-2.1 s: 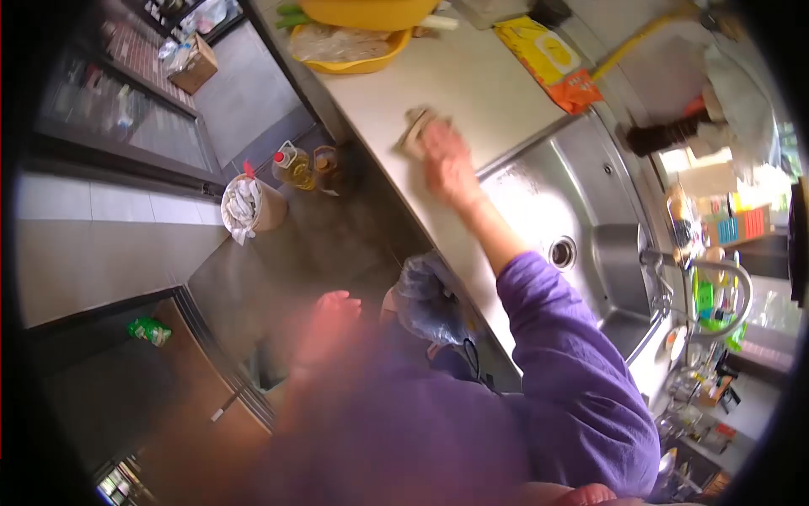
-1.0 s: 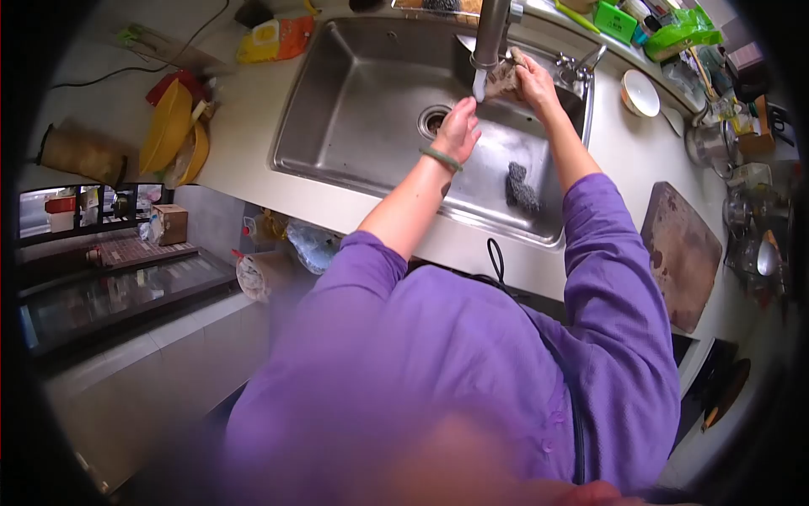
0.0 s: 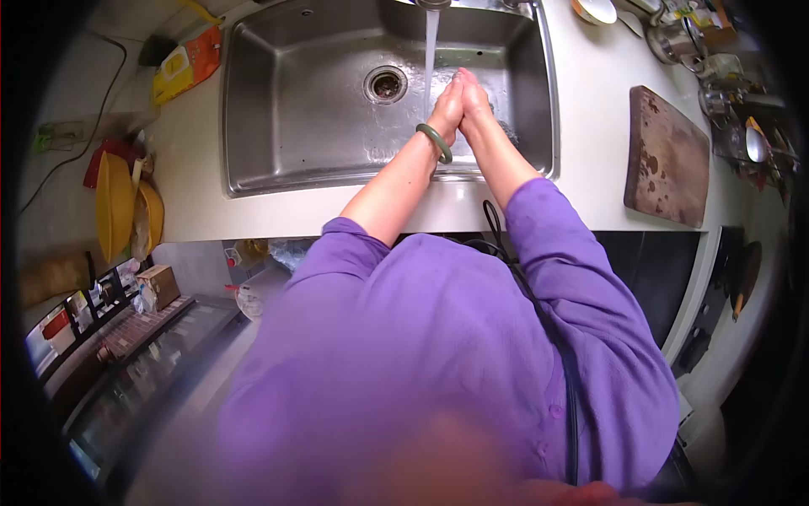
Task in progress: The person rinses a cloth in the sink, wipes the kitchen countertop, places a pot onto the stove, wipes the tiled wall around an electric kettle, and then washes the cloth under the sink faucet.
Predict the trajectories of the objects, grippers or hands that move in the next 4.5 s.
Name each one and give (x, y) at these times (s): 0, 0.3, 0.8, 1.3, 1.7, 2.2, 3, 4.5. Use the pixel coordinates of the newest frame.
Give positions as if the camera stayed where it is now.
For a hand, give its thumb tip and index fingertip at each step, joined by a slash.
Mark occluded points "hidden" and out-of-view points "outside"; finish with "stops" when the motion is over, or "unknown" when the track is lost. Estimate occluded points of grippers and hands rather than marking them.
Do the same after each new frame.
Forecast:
beige cleaning cloth: (455, 89) (457, 107) (400, 110) (309, 108) (250, 157) (238, 161) (235, 156) (244, 155)
dark steel wool scourer: (508, 134) (480, 116) (477, 51) (465, 101) (364, 128) (247, 143) (281, 73) (295, 71)
left hand: (451, 79)/(464, 81) (448, 92)/(449, 93) (391, 100)/(394, 95) (292, 105)/(294, 99) (241, 160)/(240, 154) (232, 165)/(229, 159) (233, 163)/(231, 155) (239, 160)/(236, 153)
right hand: (455, 73)/(451, 66) (487, 136)/(487, 115) (488, 61)/(498, 50) (484, 118)/(482, 95) (411, 126)/(390, 124) (286, 142)/(276, 140) (327, 76)/(329, 61) (338, 72)/(336, 64)

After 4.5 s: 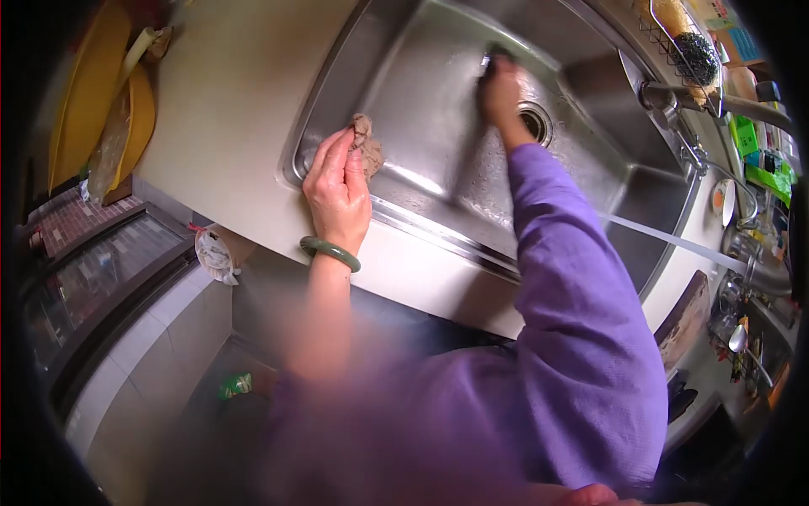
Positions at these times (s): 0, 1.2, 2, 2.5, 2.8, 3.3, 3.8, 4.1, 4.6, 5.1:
beige cleaning cloth: (367, 147) (374, 157) (385, 158) (380, 167) (375, 171) (365, 168) (350, 145) (365, 173) (596, 203) hidden
dark steel wool scourer: (497, 62) (610, 164) (570, 115) (549, 150) (498, 202) (481, 220) (509, 87) (498, 204) (603, 269) (603, 269)
left hand: (354, 150)/(352, 132) (347, 149)/(344, 135) (360, 150)/(354, 137) (359, 156)/(355, 141) (354, 154)/(350, 139) (352, 166)/(350, 149) (343, 161)/(343, 146) (346, 161)/(345, 144) (606, 188)/(617, 188) (613, 184)/(610, 185)
right hand: (491, 76)/(494, 65) (593, 177)/(607, 163) (560, 138)/(558, 117) (536, 180)/(531, 160) (514, 208)/(500, 196) (494, 233)/(476, 218) (504, 83)/(508, 74) (520, 196)/(508, 175) (621, 189)/(592, 174) (628, 214)/(616, 210)

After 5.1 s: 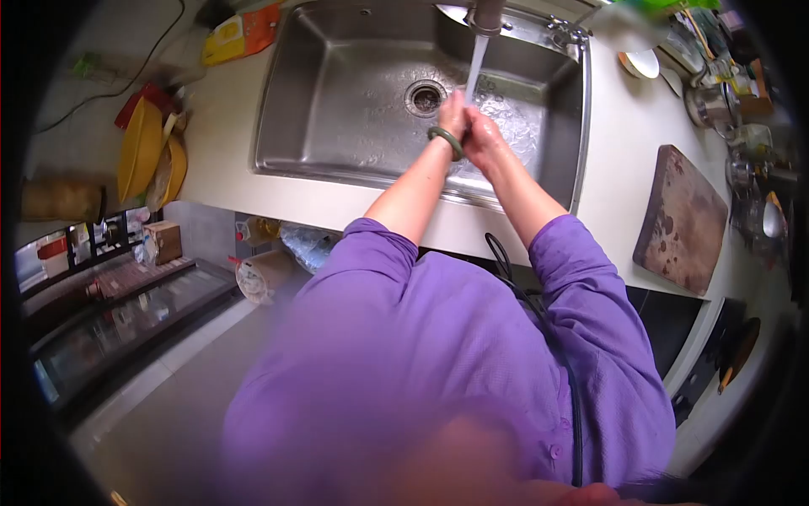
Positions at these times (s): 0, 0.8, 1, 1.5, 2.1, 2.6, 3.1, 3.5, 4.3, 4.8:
beige cleaning cloth: hidden hidden hidden hidden (465, 120) (482, 131) (480, 137) (482, 129) (496, 125) (505, 122)
left hand: (455, 90)/(467, 96) (480, 110)/(481, 95) (472, 108)/(469, 110) (451, 100)/(460, 100) (457, 110)/(468, 112) (464, 143)/(480, 97) (482, 135)/(477, 131) (479, 141)/(477, 116) (480, 150)/(482, 148) (469, 113)/(473, 100)
right hand: (467, 100)/(453, 103) (481, 95)/(468, 93) (464, 99)/(453, 103) (459, 102)/(450, 104) (495, 14)/(490, 20) (492, 115)/(483, 121) (489, 114)/(490, 129) (497, 115)/(485, 123) (479, 122)/(483, 133) (544, 121)/(539, 120)

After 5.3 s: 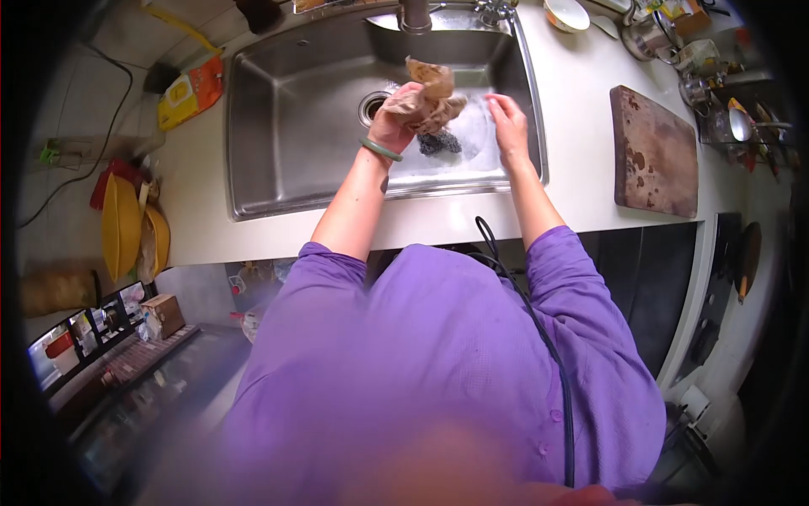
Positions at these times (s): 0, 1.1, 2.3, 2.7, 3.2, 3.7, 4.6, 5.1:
beige cleaning cloth: (427, 100) (567, 133) (570, 77) (572, 192) (555, 108) (517, 183) (376, 116) (532, 186)
left hand: (400, 89)/(420, 79) (461, 138)/(482, 130) unknown
right hand: (490, 102)/(489, 96) (541, 133)/(561, 120) (547, 68)/(565, 50) (554, 209)/(569, 177) (533, 112)/(542, 83) (484, 189)/(507, 172) (387, 116)/(383, 113) (540, 200)/(543, 190)

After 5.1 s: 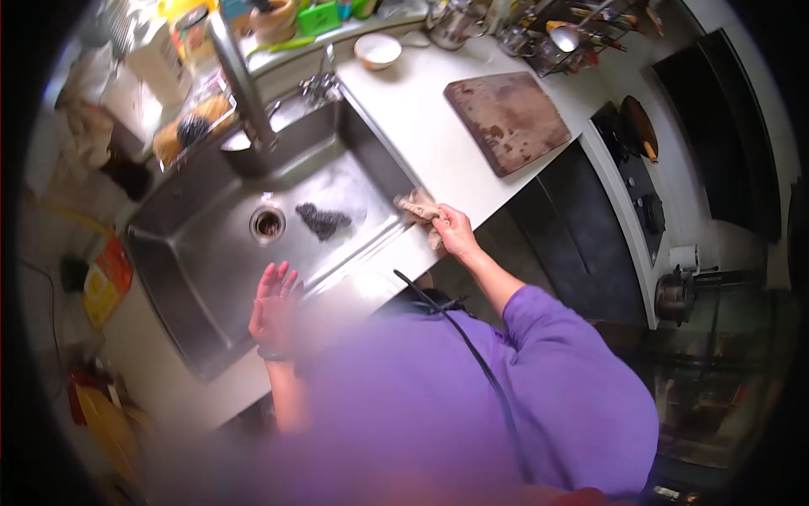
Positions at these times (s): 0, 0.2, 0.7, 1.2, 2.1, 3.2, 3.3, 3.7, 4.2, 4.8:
beige cleaning cloth: (422, 213) (487, 191) (579, 143) (572, 131) (529, 67) (500, 46) (504, 41) (524, 62) (575, 89) (584, 100)
wooden cutting board with metal handle: (507, 120) (507, 120) (507, 120) (506, 125) (487, 135) (494, 127) stops
left hand: (256, 301)/(272, 265) (325, 233)/(341, 211) (500, 159)/(474, 142) (515, 173)/(489, 156) (489, 185)/(465, 184) (482, 187)/(460, 192) (482, 187)/(461, 192) (486, 184)/(465, 187) (487, 185)/(464, 186) (482, 180)/(459, 187)
right hand: (436, 219)/(433, 209) (509, 178)/(505, 175) (586, 131)/(585, 131) (562, 121)/(558, 125) (518, 68)/(520, 59) (493, 48)/(491, 44) (497, 42)/(497, 39) (520, 67)/(519, 62) (566, 87)/(567, 86) (577, 101)/(579, 96)

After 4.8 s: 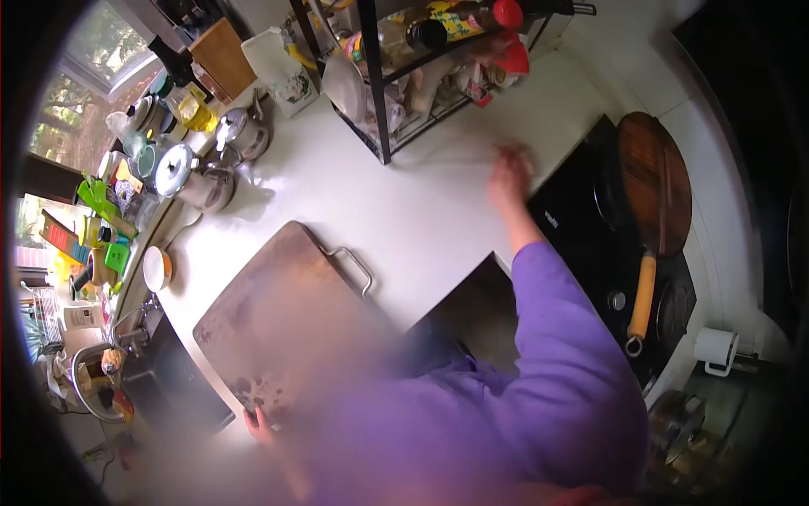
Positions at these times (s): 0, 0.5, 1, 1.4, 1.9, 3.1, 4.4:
beige cleaning cloth: (516, 158) (521, 93) (522, 162) (584, 106) (574, 72) (597, 94) (518, 234)
left hand: (254, 407)/(245, 406) (254, 406)/(232, 406) (250, 402)/(242, 404) (249, 388)/(245, 391) (252, 366)/(247, 370) (249, 347)/(241, 349) (192, 407)/(181, 387)
right hand: (499, 167)/(504, 151) (515, 98)/(514, 93) (500, 164)/(511, 149) (575, 99)/(586, 102) (563, 66)/(572, 66) (580, 75)/(584, 79) (489, 238)/(489, 212)

